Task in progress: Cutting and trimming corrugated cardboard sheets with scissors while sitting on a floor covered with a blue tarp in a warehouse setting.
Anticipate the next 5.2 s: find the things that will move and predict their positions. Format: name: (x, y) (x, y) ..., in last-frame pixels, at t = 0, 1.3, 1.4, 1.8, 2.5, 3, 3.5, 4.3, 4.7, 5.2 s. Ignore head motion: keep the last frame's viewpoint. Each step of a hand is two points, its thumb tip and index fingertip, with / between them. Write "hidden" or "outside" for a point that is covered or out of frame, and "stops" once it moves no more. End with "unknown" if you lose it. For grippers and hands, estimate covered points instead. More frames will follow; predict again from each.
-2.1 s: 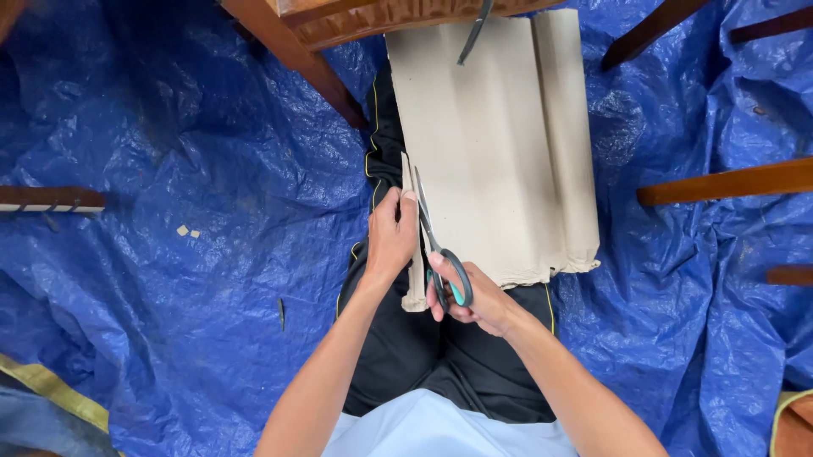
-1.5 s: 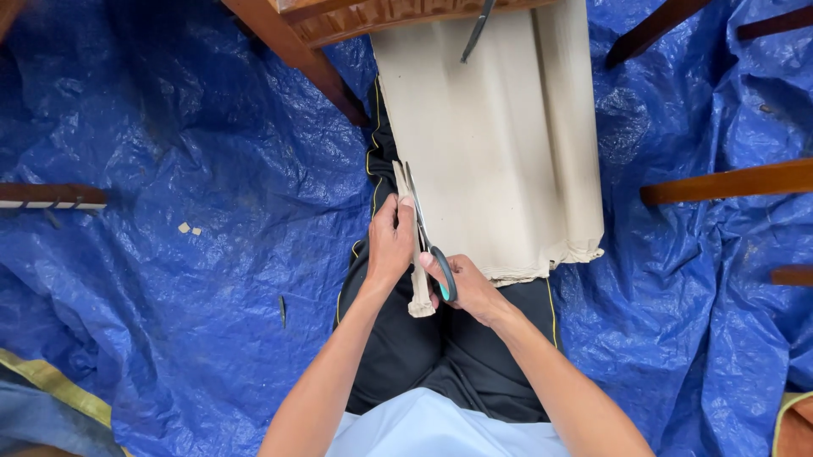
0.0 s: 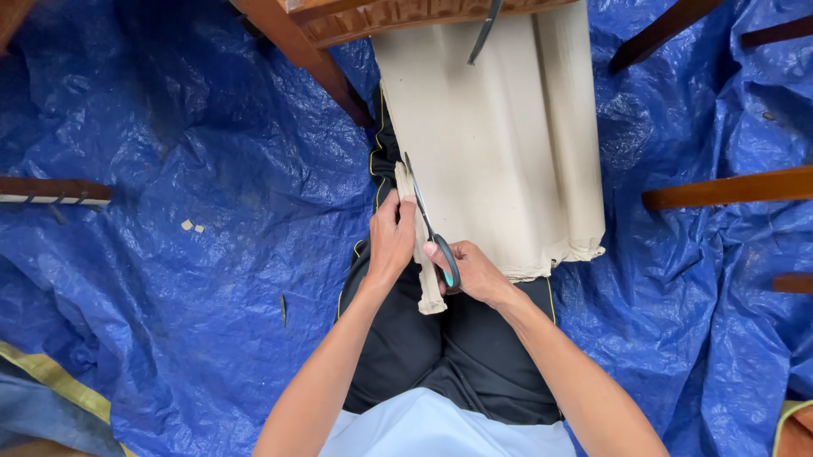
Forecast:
scissors with black and teal handles: (429, 231) (423, 225) (423, 224) (421, 224) (419, 214) (418, 205) (413, 200) (410, 198) (408, 198) (403, 192)
curled corrugated cardboard sheet: (495, 142) (486, 143) (487, 143) (484, 142) (480, 141) (483, 141) (484, 141) (480, 144) stops
narrow cardboard strip: (419, 241) (417, 240) (417, 239) (416, 239) (418, 239) (419, 237) (412, 240) (402, 215) (400, 215) (399, 221)
left hand: (409, 193)/(411, 202) (393, 160)/(395, 173) (392, 161)/(394, 174) (387, 163)/(392, 176) (388, 166)/(394, 181) (389, 165)/(395, 181) (388, 165)/(390, 180) (376, 146)/(382, 165) (375, 148)/(380, 169) (375, 155)/(379, 176)
right hand: (427, 245)/(443, 280) (424, 246)/(444, 273) (424, 245)/(442, 273) (420, 246)/(439, 275) (421, 235)/(454, 256) (422, 221)/(453, 247) (414, 216)/(435, 251) (413, 214)/(429, 251) (409, 217)/(429, 254) (405, 212)/(422, 248)

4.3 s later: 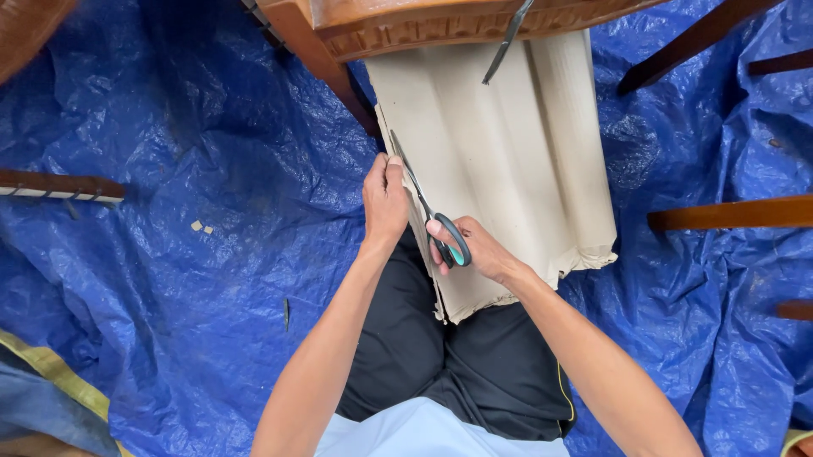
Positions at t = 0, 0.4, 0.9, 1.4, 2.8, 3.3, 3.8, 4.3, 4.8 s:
scissors with black and teal handles: (427, 209) (424, 209) (420, 203) (422, 195) (418, 195) (416, 188) (411, 183) (421, 217) (608, 302)
curled corrugated cardboard sheet: (495, 160) (492, 159) (491, 162) (498, 165) (494, 170) (493, 172) (494, 175) (496, 189) (518, 177)
narrow cardboard strip: (417, 226) (415, 226) (413, 231) (413, 226) (412, 229) (409, 228) (410, 228) (402, 239) (389, 243)
left hand: (394, 158)/(399, 176) (394, 160)/(397, 180) (394, 166)/(396, 187) (391, 171)/(396, 181) (383, 138)/(383, 154) (382, 141)/(384, 159) (383, 145)/(387, 162) (376, 159)/(379, 173) (384, 174)/(382, 164)
right hand: (429, 225)/(442, 262) (425, 228)/(442, 265) (421, 223)/(435, 258) (421, 213)/(436, 248) (418, 216)/(435, 248) (419, 206)/(432, 242) (415, 199)/(432, 232) (422, 235)/(439, 269) (535, 303)/(552, 305)

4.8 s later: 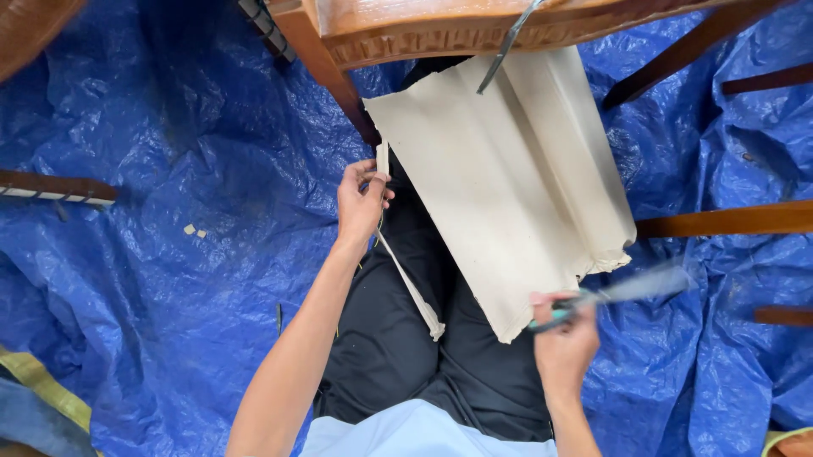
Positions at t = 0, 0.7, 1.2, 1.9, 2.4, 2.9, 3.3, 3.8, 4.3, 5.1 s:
scissors with black and teal handles: (597, 298) (731, 289) (803, 252) (656, 174) (586, 363) (568, 341) (539, 441) (516, 385) (511, 381) (509, 378)
curled corrugated cardboard sheet: (511, 180) (561, 176) (541, 237) (436, 225) (442, 232) (394, 264) (411, 268) (404, 266) stops
narrow cardboard strip: (385, 244) (377, 260) (398, 390) (479, 412) (508, 410) (514, 334) (528, 330) (514, 328) (511, 329) (508, 332)
left hand: (381, 175)/(378, 166) (379, 190)/(391, 187) (385, 260)/(399, 242) (444, 362)/(440, 340) (469, 371)/(475, 382) (469, 334)/(475, 338) (490, 331)/(473, 313) (470, 323)/(464, 314) stops
right hand: (528, 300)/(544, 303) (645, 275)/(662, 249) (714, 281)/(709, 256) (617, 184)/(594, 202) (572, 389)/(552, 395) (550, 382)/(537, 389) outside (509, 428)/(516, 448) (506, 417)/(516, 441) (504, 407)/(516, 437)

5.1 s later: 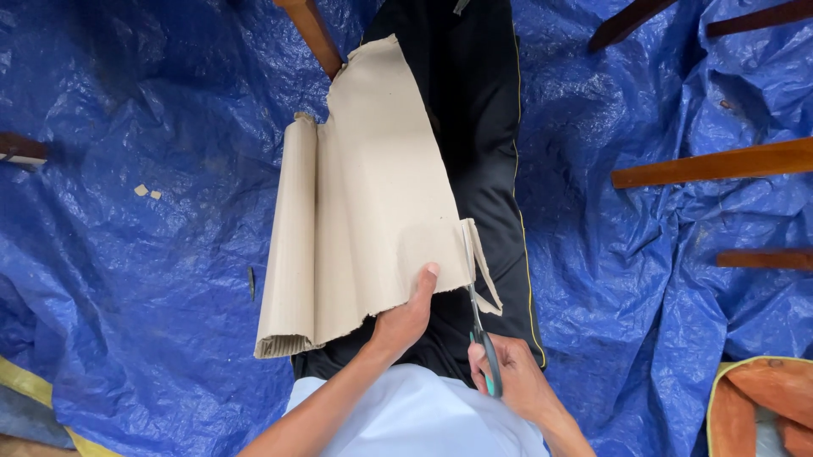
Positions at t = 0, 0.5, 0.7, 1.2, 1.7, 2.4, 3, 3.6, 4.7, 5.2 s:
scissors with black and teal handles: (478, 320) (475, 313) (476, 304) (477, 300) (495, 276) (515, 238) (631, 262) (366, 270) (408, 178) (485, 204)
curled corrugated cardboard sheet: (362, 211) (362, 212) (364, 215) (365, 217) (360, 218) (360, 223) (368, 213) (284, 213) (331, 203) (372, 218)
narrow cardboard strip: (489, 279) (490, 284) (491, 288) (505, 280) (505, 280) (507, 248) (552, 273) (322, 291) (237, 314) (251, 349)
left hand: (433, 269)/(428, 260) (434, 273)/(429, 264) (437, 279)/(431, 269) (437, 286)/(431, 274) (426, 296)/(420, 283) (414, 294)/(405, 281) (436, 286)/(435, 283) (346, 293)/(382, 300) (237, 321)/(251, 317) (272, 290)/(262, 300)
right hand: (473, 348)/(483, 374) (467, 335)/(474, 366) (468, 330)/(469, 361) (466, 324)/(462, 354) (474, 304)/(472, 319) (501, 263)/(528, 246) (548, 276)/(563, 270) (353, 304)/(361, 282) (384, 228)/(398, 206) (443, 250)/(454, 223)

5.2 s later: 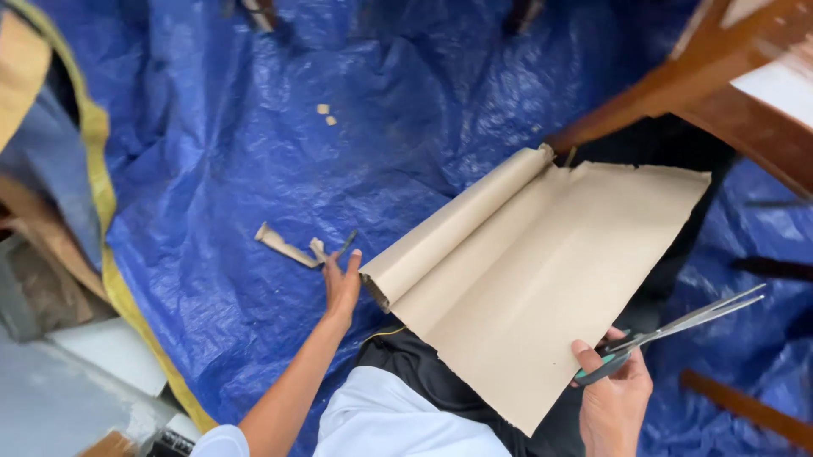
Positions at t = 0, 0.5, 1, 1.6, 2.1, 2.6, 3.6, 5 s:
scissors with black and teal handles: (650, 338) (715, 435) (694, 443) outside outside outside (649, 453) (721, 434)
curled corrugated cardboard sheet: (527, 273) (578, 319) (552, 304) (555, 321) (547, 330) (652, 394) (679, 340) (674, 259)
left hand: (356, 253)/(336, 254) (468, 299)/(453, 266) (441, 264)/(425, 234) (439, 253)/(431, 227) (445, 270)/(437, 247) (548, 267)/(558, 234) (600, 208)/(579, 198) (657, 385)/(632, 375)
right hand: (580, 344)/(599, 329) (643, 430)/(658, 412) (643, 438)/(658, 434) outside outside outside (602, 418)/(599, 406) (679, 415)/(675, 408)

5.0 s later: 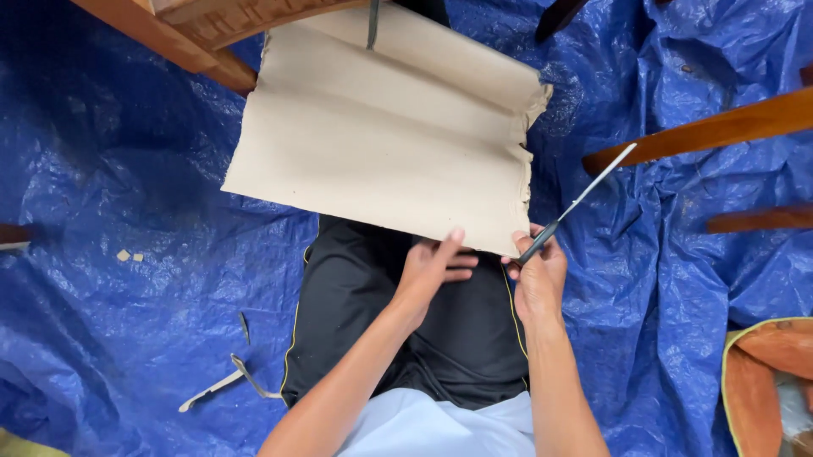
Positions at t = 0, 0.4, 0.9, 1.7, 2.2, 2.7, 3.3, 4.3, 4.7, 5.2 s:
scissors with black and teal handles: (561, 217) (580, 249) (685, 238) (514, 261) (442, 342) (430, 336) (429, 337) (426, 332) stops
curled corrugated cardboard sheet: (387, 133) (419, 116) (447, 203) (300, 259) (286, 219) (292, 236) (289, 231) (281, 236) stops
left hand: (461, 239)/(461, 239) (499, 192)/(495, 186) (581, 318)/(574, 288) (399, 313)/(417, 306) (365, 237)/(372, 226) (361, 279)/(364, 264) (370, 273)/(376, 259) (378, 276)/(381, 262) stops
right hand: (518, 235)/(520, 229) (561, 267)/(537, 266) (606, 300)/(581, 285) (512, 286)/(480, 294) (438, 375)/(438, 389) (420, 368)/(427, 382) (423, 373)/(431, 389) (417, 359)/(426, 380) stops

